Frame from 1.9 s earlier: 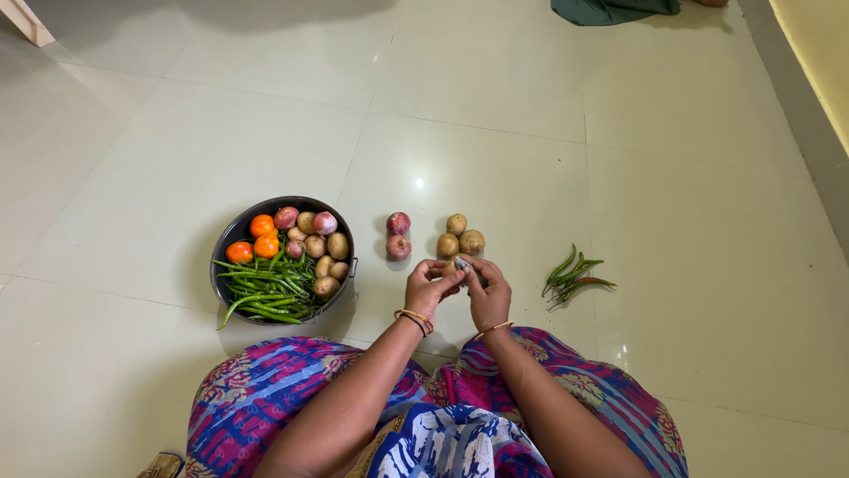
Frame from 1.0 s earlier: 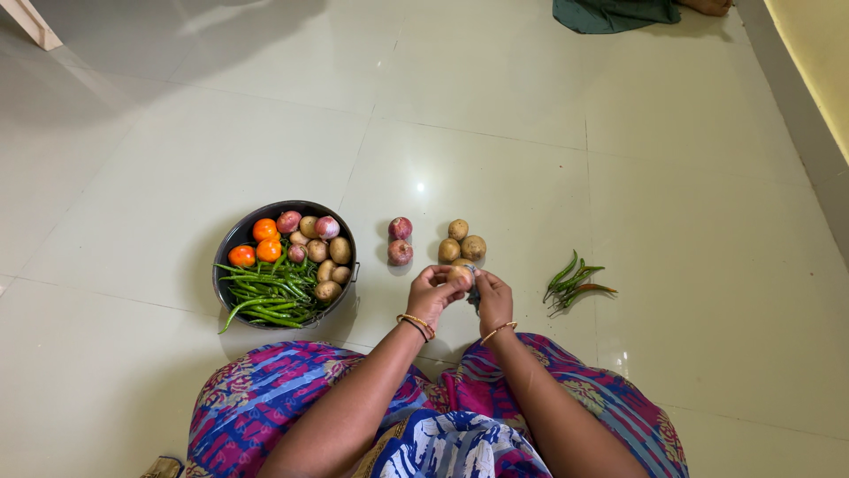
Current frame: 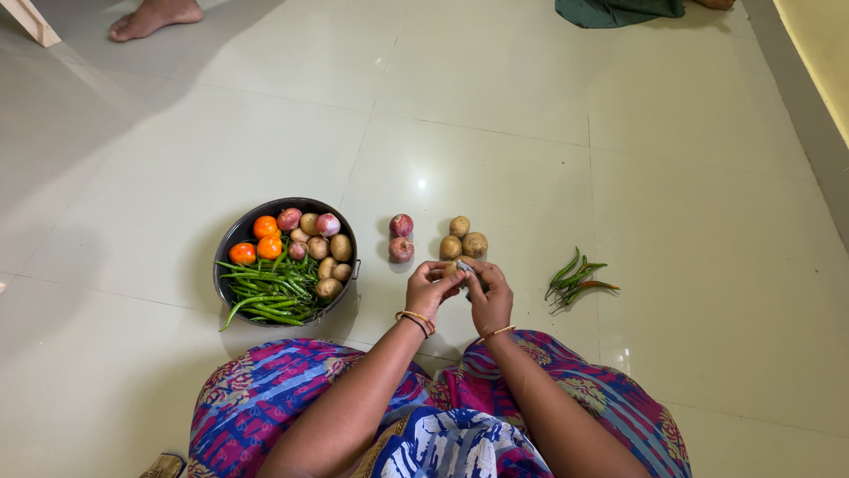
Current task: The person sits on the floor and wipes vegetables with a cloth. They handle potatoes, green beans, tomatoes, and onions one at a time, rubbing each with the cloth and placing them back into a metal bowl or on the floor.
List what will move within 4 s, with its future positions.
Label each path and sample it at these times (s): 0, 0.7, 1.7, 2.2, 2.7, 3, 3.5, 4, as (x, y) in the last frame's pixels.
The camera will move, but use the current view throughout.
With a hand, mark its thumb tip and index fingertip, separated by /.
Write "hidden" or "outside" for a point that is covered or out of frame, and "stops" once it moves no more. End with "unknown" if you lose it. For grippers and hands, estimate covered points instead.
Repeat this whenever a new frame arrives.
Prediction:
small blue cloth: (463, 267) (470, 284) (462, 281) (476, 288) (459, 269) (467, 268) (462, 280) (474, 271)
left hand: (459, 273)/(448, 266) (455, 269)/(446, 259) (445, 267)/(441, 265) (456, 276)/(459, 262) (453, 275)/(451, 259) (467, 291)/(461, 265) (445, 267)/(441, 259) (460, 283)/(461, 264)
right hand: (469, 273)/(467, 263) (476, 267)/(466, 268) (462, 277)/(462, 270) (478, 268)/(468, 271) (464, 275)/(464, 265) (475, 266)/(469, 265) (464, 273)/(467, 264) (483, 264)/(473, 265)

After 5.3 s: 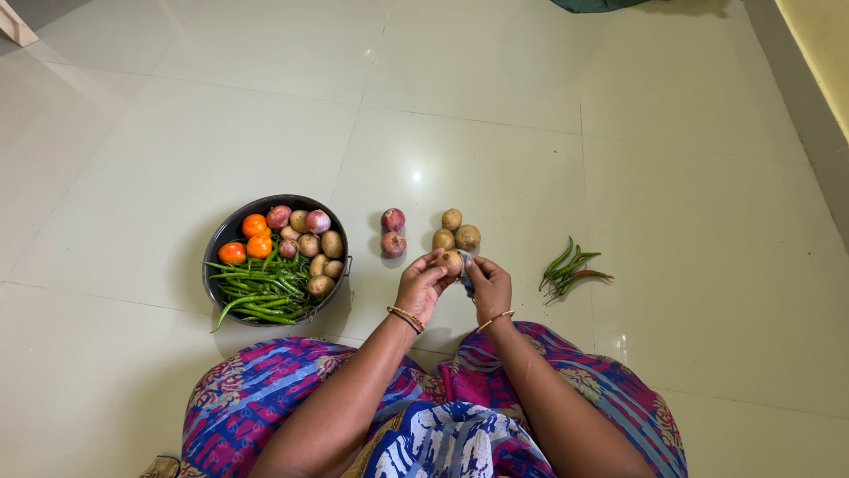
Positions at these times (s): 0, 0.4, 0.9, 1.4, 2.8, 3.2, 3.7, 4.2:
left hand: (443, 269)/(442, 251) (454, 275)/(449, 251) (442, 266)/(442, 248) (453, 273)/(456, 254) (459, 276)/(455, 255) (444, 264)/(448, 259) (460, 282)/(458, 255) (450, 273)/(443, 249)

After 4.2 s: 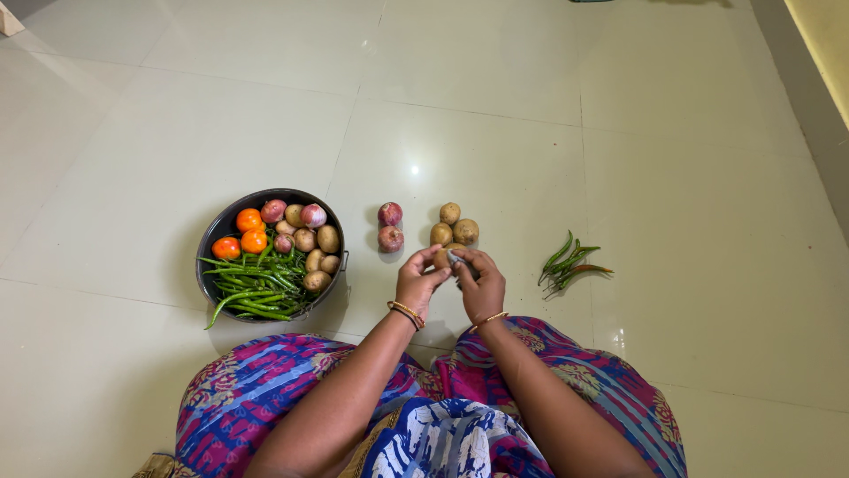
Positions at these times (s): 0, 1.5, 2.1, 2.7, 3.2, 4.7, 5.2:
small pale red onion: (442, 259) (445, 259) (453, 265) (458, 269) (438, 254) (455, 270) (441, 258)
left hand: (448, 270)/(440, 246) (446, 261)/(453, 255) (457, 271)/(456, 253) (463, 275)/(461, 256) (437, 252)/(430, 245) (460, 283)/(456, 254) (449, 267)/(438, 245)

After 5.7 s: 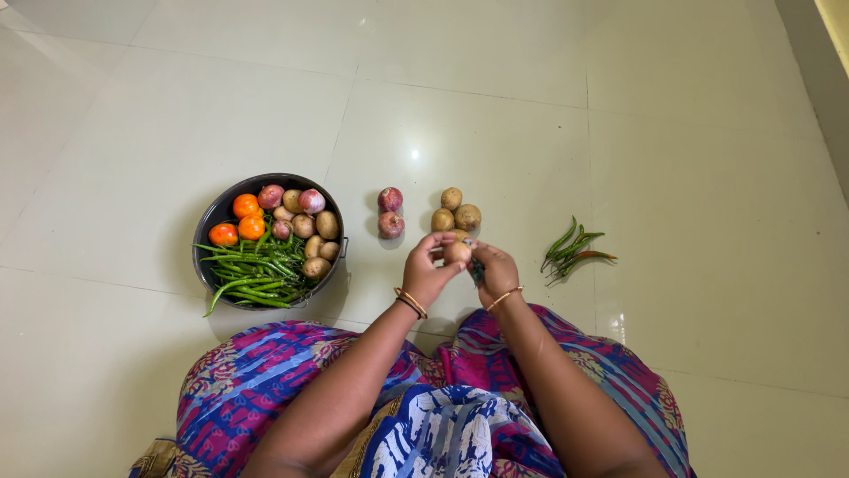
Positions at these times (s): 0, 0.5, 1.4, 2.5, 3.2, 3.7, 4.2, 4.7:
small pale red onion: (456, 252) (447, 248) (456, 248) (446, 244) (439, 239) (452, 244) (405, 225) (372, 208)
small blue cloth: (475, 267) (461, 244) (471, 250) (465, 263) (454, 249) (468, 266) (449, 263) (435, 278)
left hand: (464, 265)/(455, 236) (454, 250)/(444, 236) (457, 257)/(450, 233) (438, 239)/(445, 238) (445, 246)/(433, 230) (455, 253)/(447, 231) (411, 222)/(404, 208) (383, 208)/(365, 191)
right hand: (474, 245)/(466, 240) (466, 244)/(464, 237) (475, 239)/(466, 234) (467, 247)/(461, 243) (456, 250)/(461, 242) (471, 241)/(461, 249) (449, 257)/(448, 252) (437, 278)/(435, 271)

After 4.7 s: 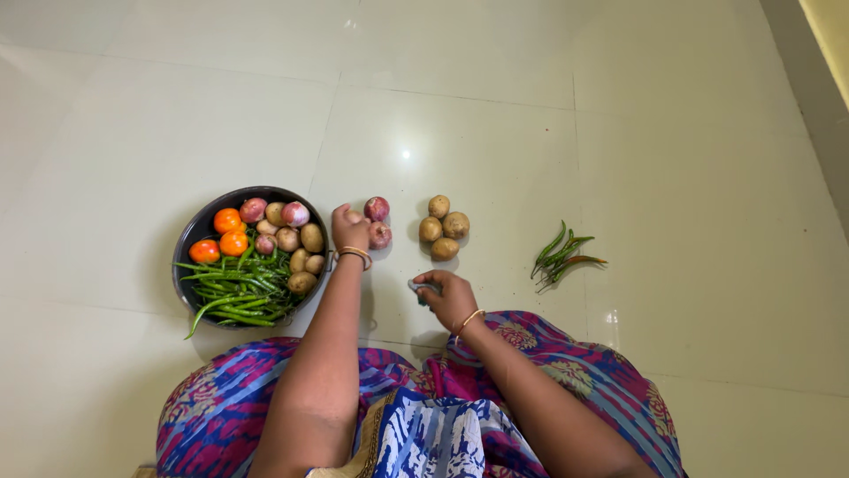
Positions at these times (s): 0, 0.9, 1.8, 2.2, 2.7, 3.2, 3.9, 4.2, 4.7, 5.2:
small blue cloth: (418, 289) (410, 301) (414, 298) (415, 297) (415, 298) (415, 297) (411, 298) (415, 296) (429, 275) (432, 277)
small bunch of green chilies: hidden hidden hidden hidden hidden hidden (237, 231) (229, 214) (339, 222) (419, 272)
left hand: (367, 219)/(349, 202) (369, 222)/(358, 207) (249, 292)/(249, 265) (248, 279)/(250, 275) (257, 278)/(253, 269) (244, 256)/(234, 249) (236, 240)/(217, 251) (225, 231)/(214, 224) (329, 235)/(343, 243) (415, 277)/(408, 285)
right hand: (420, 290)/(418, 282) (414, 303)/(408, 293) (414, 297)/(410, 290) (416, 297)/(411, 290) (415, 298)/(410, 292) (417, 296)/(412, 292) (413, 298)/(409, 292) (415, 297)/(411, 292) (432, 275)/(428, 260) (421, 284)/(419, 264)

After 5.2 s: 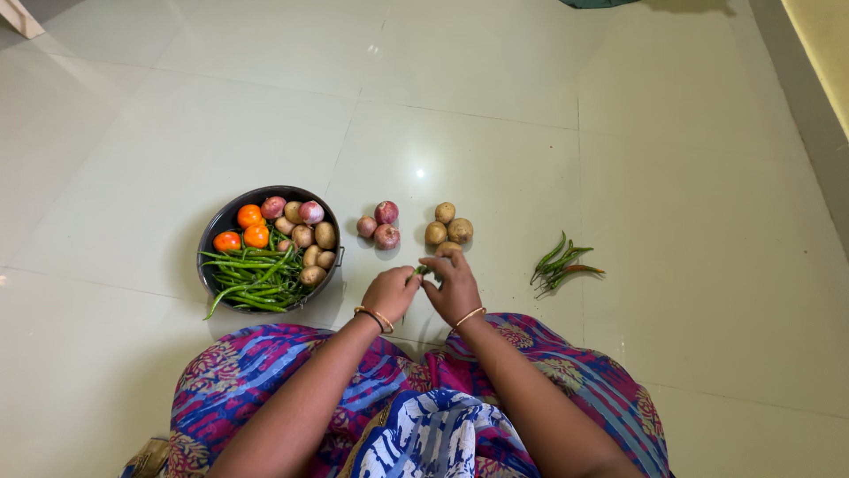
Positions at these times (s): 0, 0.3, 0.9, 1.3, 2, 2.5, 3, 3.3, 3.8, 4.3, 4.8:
small blue cloth: (436, 276) (440, 282) (446, 293) (443, 295) (446, 290) (435, 286) (448, 279) (460, 272) (495, 252) (443, 277) (445, 289)
small bunch of green chilies: (424, 271) (433, 273) (454, 259) (451, 261) (444, 254) (443, 250) (450, 258) (451, 263) (451, 266) (447, 246) (453, 258)
left hand: (420, 276)/(414, 283) (420, 265)/(418, 275) (427, 285)/(424, 291) (429, 284)/(424, 292) (429, 284)/(426, 290) (421, 280)/(421, 283) (432, 293)/(428, 297) (435, 295)/(431, 299) (434, 292)/(432, 296) (429, 283)/(430, 292) (433, 294)/(428, 305)
right hand: (426, 283)/(424, 263) (425, 277)/(427, 273) (438, 262)/(429, 267) (439, 265)/(427, 269) (447, 264)/(435, 265) (431, 275)/(430, 269) (445, 265)/(446, 261) (459, 257)/(461, 255) (497, 241)/(499, 240) (438, 267)/(438, 266) (437, 278)/(437, 270)

